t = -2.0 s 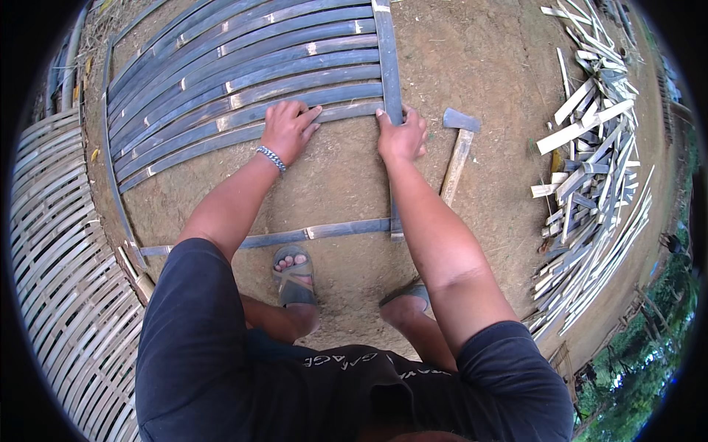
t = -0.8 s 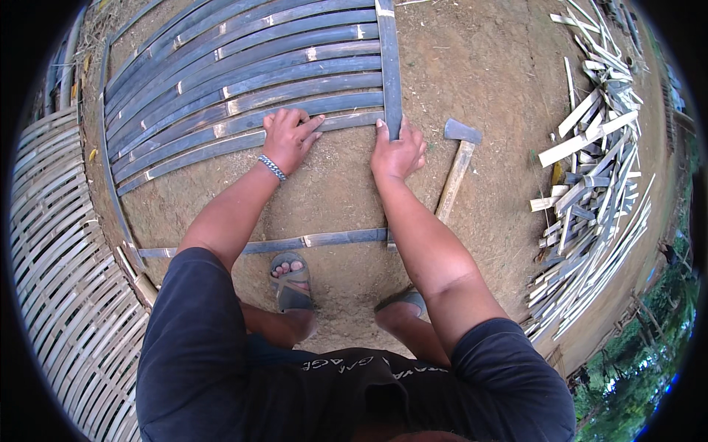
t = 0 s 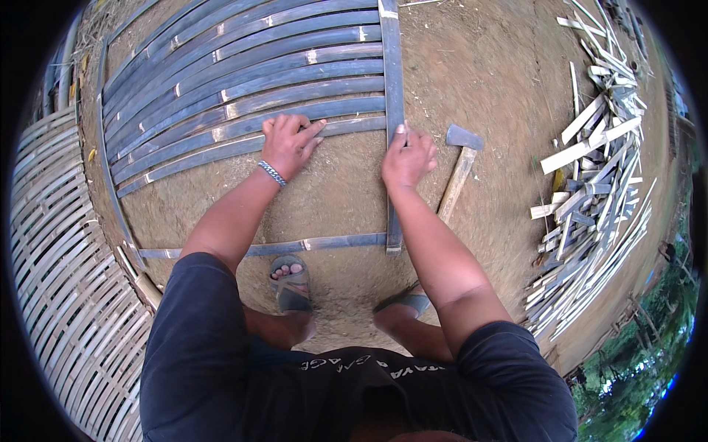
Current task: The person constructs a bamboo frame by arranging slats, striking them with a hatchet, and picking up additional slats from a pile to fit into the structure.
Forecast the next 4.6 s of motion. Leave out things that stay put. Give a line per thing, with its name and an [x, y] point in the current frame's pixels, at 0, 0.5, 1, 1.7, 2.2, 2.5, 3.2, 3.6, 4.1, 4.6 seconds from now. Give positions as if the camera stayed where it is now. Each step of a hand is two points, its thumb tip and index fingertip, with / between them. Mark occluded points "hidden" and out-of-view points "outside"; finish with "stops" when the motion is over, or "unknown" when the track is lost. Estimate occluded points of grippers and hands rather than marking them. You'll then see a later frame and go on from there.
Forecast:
dark plastic bag: hidden hidden [215, 327] [226, 320] [226, 309] [225, 305] stops
left hand: [318, 140]/[324, 122] [319, 147]/[323, 126] [278, 221]/[260, 214] [251, 287]/[247, 286] [235, 296]/[232, 296] [230, 292]/[231, 293] [209, 260]/[206, 256] [364, 136]/[364, 124] [378, 115]/[376, 110] [383, 121]/[383, 117]
right hand: [395, 132]/[407, 124] [407, 131]/[421, 116] [418, 114]/[433, 108] [423, 103]/[437, 101] [427, 106]/[437, 105] [428, 105]/[441, 103] [412, 118]/[426, 107] [403, 128]/[419, 115] [395, 129]/[409, 115] [392, 130]/[407, 114]

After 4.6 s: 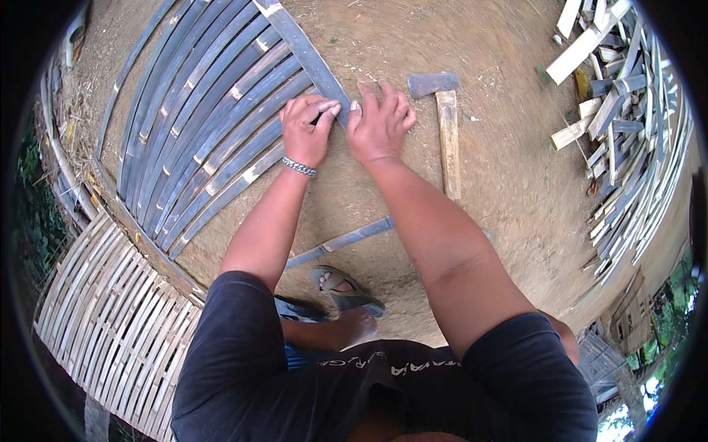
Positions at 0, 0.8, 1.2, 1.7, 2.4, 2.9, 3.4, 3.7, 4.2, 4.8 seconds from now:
hatchet with wooden handle: [448, 124] [448, 124] [448, 124] [448, 124] [448, 124] [448, 124] [453, 115] [391, 137] [389, 128] [395, 134]
left hand: [335, 109]/[334, 105] [331, 108]/[329, 104] [331, 107]/[332, 103] [334, 107]/[332, 102] [341, 104]/[340, 103] [342, 105]/[339, 103] [343, 104]/[340, 104] [341, 103]/[340, 103] [342, 100]/[342, 98] [357, 111]/[331, 69]
right hand: [355, 109]/[363, 85] [353, 108]/[362, 87] [355, 107]/[363, 86] [355, 105]/[362, 85] [357, 105]/[367, 84] [385, 137]/[406, 112] [443, 149]/[468, 125] [391, 179]/[400, 148] [386, 172]/[394, 140] [387, 177]/[400, 154]

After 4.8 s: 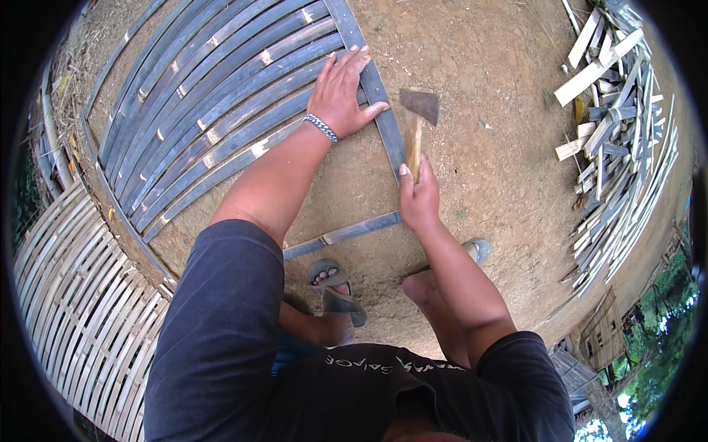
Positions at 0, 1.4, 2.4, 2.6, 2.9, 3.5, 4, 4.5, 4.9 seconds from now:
hatchet with wooden handle: [415, 130] [425, 126] [446, 133] [412, 115] [397, 112] [405, 107] [479, 140] [517, 201] [519, 215]
right hand: [402, 170]/[415, 150] [397, 162]/[425, 139] [414, 156]/[426, 130] [419, 148]/[427, 126] [414, 147]/[420, 123] [419, 145]/[423, 124] [486, 179]/[493, 150] [511, 234]/[521, 213] [543, 184]/[564, 179]

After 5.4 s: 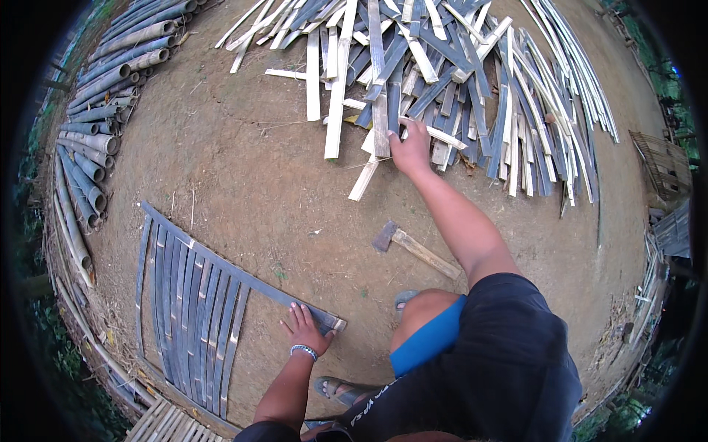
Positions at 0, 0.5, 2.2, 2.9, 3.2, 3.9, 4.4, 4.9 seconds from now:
wide dark bamboo slat: hidden hidden [260, 356] [229, 318] [217, 325] [258, 371] [245, 376] [244, 363]
left hand: [334, 334]/[299, 306] [335, 336]/[300, 308] [312, 317]/[309, 301] [259, 325]/[235, 335] [264, 320]/[241, 323] [265, 389]/[245, 384] [268, 352]/[251, 343] [259, 350]/[246, 343]
right hand: [391, 135]/[402, 121] [456, 65]/[463, 54] [377, 267]/[370, 264] [357, 313]/[343, 302] [348, 305]/[312, 298] [309, 283]/[290, 280] [277, 328]/[262, 319] [276, 302]/[262, 280]

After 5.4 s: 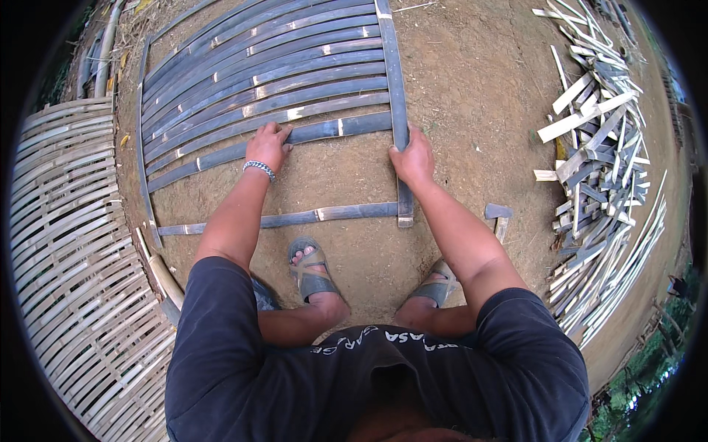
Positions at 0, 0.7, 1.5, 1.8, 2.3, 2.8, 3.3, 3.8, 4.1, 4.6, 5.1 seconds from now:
long bamboo slat, pale inside and dark outside: hidden hidden hidden hidden [574, 117] [574, 117] [574, 117] [574, 117] [574, 117] [585, 120] [597, 120]
left hand: [288, 148]/[289, 129] [295, 144]/[297, 124] [298, 143]/[300, 124] [297, 144]/[299, 123] [292, 147]/[290, 122] [335, 202]/[333, 168] [388, 201]/[398, 165] [378, 208]/[385, 172] [379, 202]/[382, 166] [391, 209]/[395, 175] [368, 210]/[366, 177]
right hand: [395, 149]/[411, 125] [394, 147]/[412, 124] [394, 121]/[400, 121] [392, 122]/[400, 120] [383, 121]/[392, 120] [509, 174]/[514, 161] [572, 174]/[573, 177] [564, 147]/[588, 155] [570, 155]/[591, 158] [551, 124]/[570, 134] [547, 119]/[557, 129]

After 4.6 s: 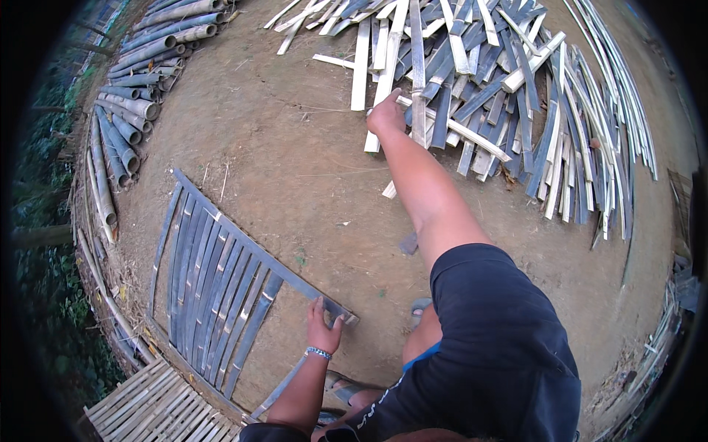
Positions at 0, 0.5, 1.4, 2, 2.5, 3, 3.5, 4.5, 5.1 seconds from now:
long bamboo slat, pale inside and dark outside: [388, 69] [387, 56] [396, 43] [410, 53] [410, 53] [410, 53] [410, 53] hidden hidden
grey-brown bamboo slat: [418, 73] [418, 73] [418, 73] [385, 51] [390, 64] stops
bamboo slat, pale inside and dark outside: [361, 64] [361, 64] [361, 64] [361, 64] [363, 54] [364, 50] [321, 153] [211, 287] [282, 354]
left hand: [340, 318]/[320, 298] [330, 330]/[309, 313] [333, 332]/[316, 318] [336, 336]/[320, 322] [336, 347]/[320, 334] [333, 347]/[319, 336] [310, 299]/[304, 290] [270, 353]/[264, 352] [270, 392]/[255, 386]
right hand: [376, 115]/[402, 91] [367, 119]/[389, 105] [374, 101]/[391, 99] [348, 100]/[348, 96] [359, 105]/[371, 95] [362, 91]/[361, 90] [316, 277]/[318, 275] [311, 290]/[281, 271] [359, 261]/[337, 257]

